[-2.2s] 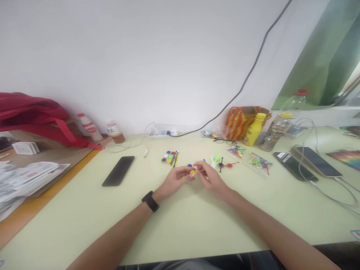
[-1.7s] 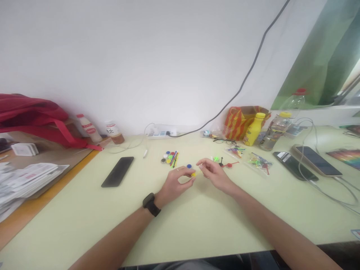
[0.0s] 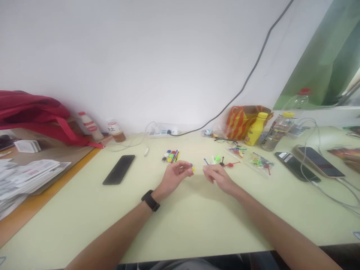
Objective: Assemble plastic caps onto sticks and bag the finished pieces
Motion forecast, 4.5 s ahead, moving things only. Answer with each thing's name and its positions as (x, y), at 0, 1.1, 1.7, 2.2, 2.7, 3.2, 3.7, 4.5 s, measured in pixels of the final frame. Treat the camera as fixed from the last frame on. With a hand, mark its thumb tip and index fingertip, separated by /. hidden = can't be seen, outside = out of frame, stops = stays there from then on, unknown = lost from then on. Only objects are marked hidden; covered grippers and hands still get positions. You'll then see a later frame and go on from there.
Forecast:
right hand: (203, 169)/(214, 182) (202, 168)/(208, 182) (196, 174)/(199, 173) (203, 166)/(202, 178) (199, 172)/(202, 174) (198, 172)/(197, 166) (202, 167)/(211, 177) (200, 173)/(196, 163)

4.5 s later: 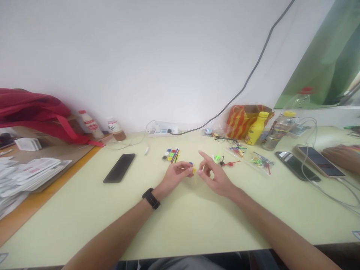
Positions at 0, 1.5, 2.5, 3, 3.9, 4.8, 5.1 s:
right hand: (200, 171)/(196, 162) (199, 169)/(202, 171) (204, 163)/(213, 180) (196, 173)/(199, 171) (196, 172)/(198, 169) (201, 167)/(208, 174) (195, 175)/(199, 173)

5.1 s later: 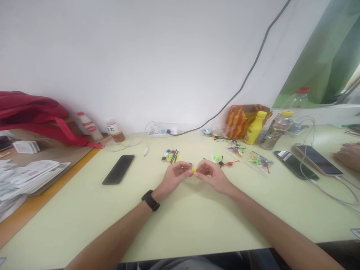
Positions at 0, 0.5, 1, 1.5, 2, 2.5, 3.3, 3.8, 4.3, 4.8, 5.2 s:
left hand: (193, 172)/(192, 168) (193, 172)/(192, 167) (193, 172)/(192, 168) (193, 171)/(192, 167) (192, 170)/(191, 167) (193, 171)/(192, 168) (193, 172)/(192, 168) (192, 171)/(192, 167) (193, 171)/(190, 165) (191, 170)/(186, 166) (192, 171)/(187, 167)
right hand: (194, 175)/(198, 173) (199, 174)/(213, 185) (195, 175)/(198, 173) (203, 166)/(207, 179) (202, 167)/(212, 178) (196, 173)/(197, 164) (195, 174)/(195, 169) (207, 161)/(216, 176) (195, 173)/(196, 169) (197, 172)/(203, 179) (196, 173)/(196, 170)

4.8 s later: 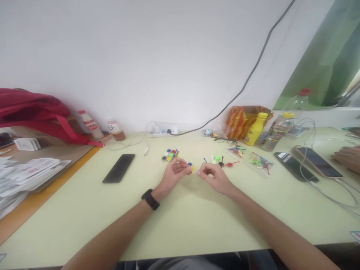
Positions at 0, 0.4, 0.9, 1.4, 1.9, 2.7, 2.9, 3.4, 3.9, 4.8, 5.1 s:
yellow cap-and-stick piece: (193, 170) (194, 170) (193, 171) (194, 171) (193, 170) (199, 171) (196, 169) (200, 165) stops
blue plastic cap: (190, 164) (190, 164) (190, 164) (190, 164) (190, 164) (190, 164) (190, 164) (189, 171) stops
blue plastic stick: (205, 160) (205, 160) (205, 160) (205, 160) (205, 160) (205, 160) (205, 160) (205, 160) (205, 164) (193, 165) (188, 171)
left hand: (192, 170)/(186, 166) (192, 171)/(187, 167) (192, 170)/(186, 167) (192, 171)/(187, 168) (192, 169)/(186, 168) (194, 173)/(191, 164) (189, 174)/(192, 164) (189, 174)/(192, 172) (192, 176)/(192, 174) (195, 178)/(194, 170) (195, 177)/(196, 171)
right hand: (197, 172)/(203, 179) (196, 173)/(196, 170) (203, 167)/(214, 178) (197, 172)/(198, 168) (202, 166)/(210, 184) (199, 170)/(199, 164) (201, 177)/(195, 170) (204, 163)/(203, 159) (209, 165)/(209, 168) (198, 171)/(197, 166) (195, 175)/(192, 176)

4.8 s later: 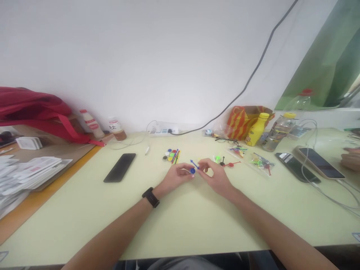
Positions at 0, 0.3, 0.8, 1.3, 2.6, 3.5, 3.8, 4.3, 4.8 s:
blue plastic cap: (192, 171) (192, 171) (192, 173) (192, 172) (193, 170) (191, 167) (184, 160) (182, 157) (189, 166)
blue plastic stick: (195, 165) (190, 171) (196, 172) (195, 172) (195, 170) (192, 167) (185, 159) (183, 156) (190, 165)
left hand: (196, 177)/(195, 170) (196, 177)/(198, 171) (197, 177)/(199, 172) (196, 175)/(198, 172) (194, 171)/(193, 168) (190, 166)/(190, 165) (182, 158)/(185, 161) (178, 156)/(181, 157) (189, 169)/(187, 157)
right hand: (199, 171)/(198, 166) (196, 175)/(193, 176) (198, 173)/(195, 173) (200, 174)/(195, 173) (205, 165)/(201, 158) (202, 165)/(206, 173) (210, 156)/(213, 164) (209, 157)/(213, 165) (220, 149)/(223, 157)

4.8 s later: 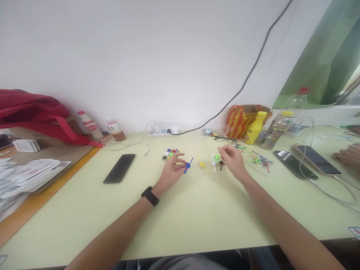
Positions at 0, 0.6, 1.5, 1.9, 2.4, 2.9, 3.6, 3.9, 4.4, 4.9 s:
yellow cap-and-stick piece: (201, 165) (201, 165) (201, 165) (198, 173) (196, 171) stops
blue plastic cap: (188, 165) (194, 167) (196, 166) (194, 167) stops
blue plastic stick: (189, 164) (195, 165) (197, 165) (194, 165) stops
red cap-and-stick piece: (230, 163) (230, 163) (230, 163) (201, 169) (200, 166) stops
black cap-and-stick piece: (222, 164) (221, 163) (217, 161) (207, 168) (205, 166) stops
white cap-and-stick piece: (214, 163) (214, 163) (214, 163) (205, 173) stops
empty clear plastic bag: hidden hidden hidden hidden hidden (212, 141) (201, 152) (197, 152) (187, 134) (186, 134)
left hand: (189, 169)/(186, 157) (190, 173)/(196, 169) (193, 176)/(196, 162) (196, 179)/(200, 169) (190, 169)/(193, 166) (188, 169)/(191, 164) (196, 139)/(194, 147) (189, 137)/(188, 144) (174, 132)/(174, 129) (171, 126)/(172, 128)
right hand: (218, 148)/(222, 156) (222, 157)/(225, 156) (211, 160)/(210, 156) (205, 164)/(202, 164) (202, 153)/(201, 152) (206, 146)/(205, 142) (204, 134)/(202, 133) (203, 130)/(209, 136) (205, 143)/(195, 124) (204, 140)/(197, 126)

